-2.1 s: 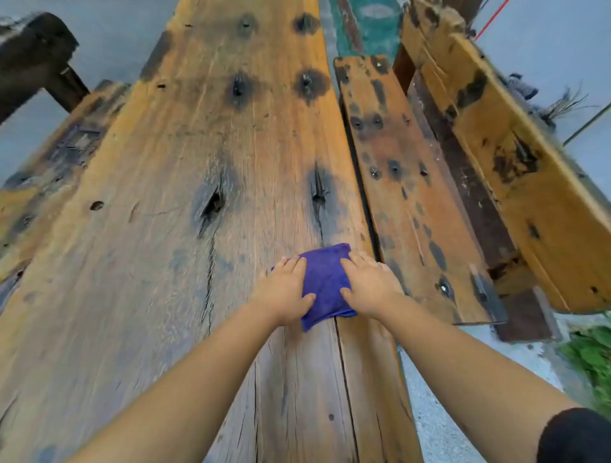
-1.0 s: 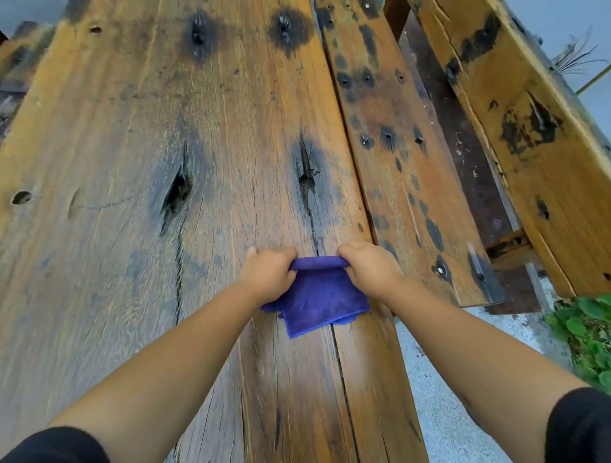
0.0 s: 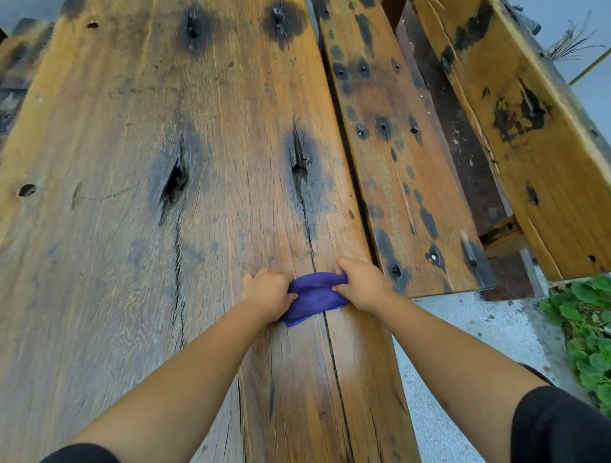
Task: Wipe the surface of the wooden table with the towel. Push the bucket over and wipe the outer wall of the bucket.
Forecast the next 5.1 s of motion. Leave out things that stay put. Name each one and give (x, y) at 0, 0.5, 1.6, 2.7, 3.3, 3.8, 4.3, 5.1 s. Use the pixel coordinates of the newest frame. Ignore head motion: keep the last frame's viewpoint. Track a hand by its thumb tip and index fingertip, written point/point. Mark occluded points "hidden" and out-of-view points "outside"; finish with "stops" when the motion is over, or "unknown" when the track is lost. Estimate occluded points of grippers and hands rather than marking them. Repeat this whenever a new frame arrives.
purple towel: (315, 296) (392, 325) outside (537, 439) (561, 420) (545, 386) (529, 407) (527, 393)
black bucket with silver rim: hidden (516, 394) (516, 394) (520, 393) (522, 378) (511, 375) (514, 379) (508, 373)
left hand: (293, 292)/(286, 287) (358, 313)/(354, 316) outside (517, 421)/(522, 415) (539, 393)/(528, 389) (534, 389)/(553, 374) (531, 396)/(550, 381) (529, 381)/(539, 363)
right hand: (335, 288)/(342, 280) (421, 327)/(431, 319) outside (551, 445)/(557, 441) (576, 418)/(592, 419) (541, 381)/(554, 376) (540, 402)/(551, 404) (535, 388)/(547, 383)

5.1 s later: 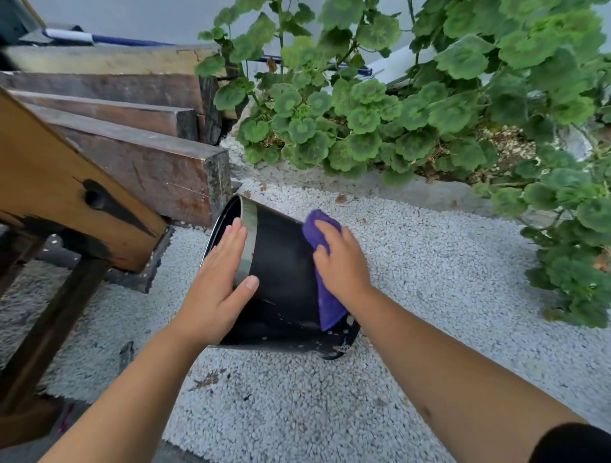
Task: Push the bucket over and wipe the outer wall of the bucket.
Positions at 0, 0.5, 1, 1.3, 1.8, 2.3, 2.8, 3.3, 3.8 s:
purple towel: (326, 263) (374, 271) (333, 262) (286, 247) (332, 257) (301, 245) (322, 268) (358, 264) (357, 254)
black bucket with silver rim: (279, 277) (285, 278) (277, 281) (279, 279) (273, 283) (278, 277) (276, 279) (276, 281) (285, 293)
left hand: (256, 271)/(245, 226) (268, 274)/(254, 225) (247, 271)/(232, 224) (270, 267)/(254, 221) (231, 267)/(216, 228) (243, 253)/(232, 219) (230, 246)/(220, 220) (251, 314)/(229, 254) (249, 279)/(233, 228)
right hand: (320, 245)/(320, 221) (369, 244)/(378, 241) (318, 269)/(335, 237) (274, 246)/(288, 217) (323, 262)/(330, 237) (288, 246)/(308, 216) (316, 273)/(323, 253) (352, 262)/(369, 248) (348, 251)/(357, 240)

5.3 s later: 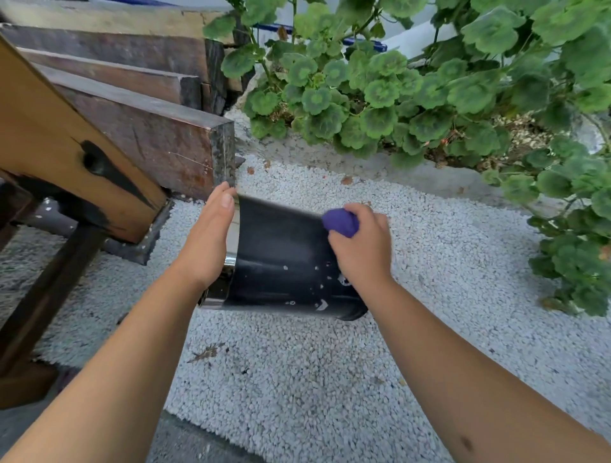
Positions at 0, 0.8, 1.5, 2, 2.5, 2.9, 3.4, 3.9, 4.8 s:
purple towel: (342, 224) (358, 236) (388, 233) (384, 233) (279, 216) (350, 225) (327, 216) (351, 226) (281, 216)
black bucket with silver rim: (284, 260) (287, 255) (296, 255) (288, 260) (297, 258) (288, 261) (299, 251) (288, 257) (301, 248)
left hand: (228, 196)/(237, 184) (233, 183)/(233, 178) (248, 240)/(230, 199) (226, 218)/(218, 190) (270, 237)/(257, 191) (252, 220)/(241, 192) (284, 200)/(275, 169) (250, 201)/(256, 175) (234, 160)/(259, 150)
right hand: (333, 233)/(341, 207) (346, 246)/(356, 225) (381, 233)/(398, 221) (386, 224)/(379, 228) (274, 229)/(281, 197) (344, 241)/(346, 215) (312, 224)/(351, 176) (342, 240)/(348, 215) (271, 238)/(276, 204)

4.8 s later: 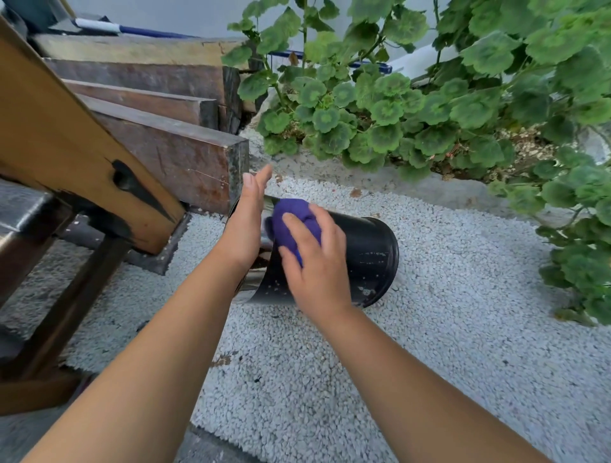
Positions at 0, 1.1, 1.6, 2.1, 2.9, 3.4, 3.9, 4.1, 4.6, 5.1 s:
purple towel: (294, 226) (310, 228) (386, 235) (376, 218) (297, 235) (391, 256) (308, 237) (290, 245) (379, 236) (395, 260)
black bucket with silver rim: (313, 256) (310, 252) (304, 250) (299, 261) (302, 264) (303, 268) (302, 271) (301, 274) (302, 277) (307, 270)
left hand: (253, 176)/(274, 166) (284, 206)/(286, 204) (302, 223)/(294, 193) (287, 229)/(271, 193) (288, 230)/(276, 203) (299, 232)/(274, 200) (304, 243)/(273, 205) (299, 258)/(269, 212) (313, 264)/(272, 204) (308, 270)/(269, 208)
right hand: (285, 247)/(290, 215) (298, 252)/(302, 221) (373, 246)/(383, 223) (373, 222)/(383, 195) (286, 256)/(291, 227) (391, 259)/(400, 239) (298, 253)/(307, 222) (278, 263)/(285, 233) (374, 247)/(380, 226) (394, 250)/(396, 247)

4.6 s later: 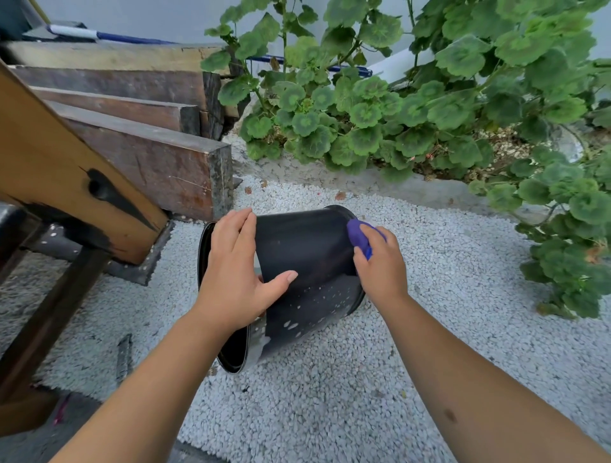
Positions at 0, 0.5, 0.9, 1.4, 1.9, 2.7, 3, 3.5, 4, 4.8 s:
purple towel: (363, 238) (380, 261) (380, 257) (347, 237) (319, 253) (276, 250) (311, 247) (365, 272) (372, 278) (236, 252)
black bucket with silver rim: (284, 282) (287, 275) (291, 287) (295, 279) (287, 286) (283, 290) (279, 291) (282, 289) (293, 305) (292, 304)
left hand: (294, 268)/(252, 209) (288, 275)/(247, 213) (284, 250)/(243, 205) (299, 225)/(281, 196) (286, 250)/(254, 206) (267, 251)/(249, 215) (275, 259)/(244, 217) (256, 295)/(233, 234) (240, 253)/(228, 233) (227, 244)/(250, 230)
right hand: (358, 249)/(363, 227) (379, 251)/(380, 248) (375, 248)/(378, 245) (341, 238)/(356, 215) (313, 270)/(313, 247) (262, 263)/(268, 237) (304, 256)/(305, 237) (367, 262)/(362, 260) (374, 262)/(366, 269) (233, 250)/(237, 230)

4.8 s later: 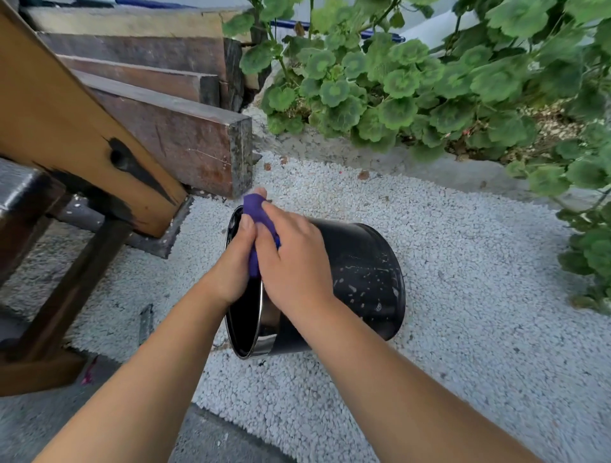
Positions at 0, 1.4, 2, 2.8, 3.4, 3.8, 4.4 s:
purple towel: (260, 227) (317, 244) (373, 248) (420, 318) (409, 255) (350, 192) (351, 227)
left hand: (250, 219)/(273, 206) (252, 213)/(273, 196) (254, 212)/(268, 197) (286, 287)/(272, 235) (291, 270)/(274, 203) (300, 279)/(272, 203) (289, 260)/(265, 207)
right hand: (258, 225)/(260, 205) (321, 243)/(316, 247) (380, 240)/(372, 224) (395, 297)/(398, 303) (399, 233)/(385, 240) (341, 188)/(343, 160) (347, 223)/(347, 210)

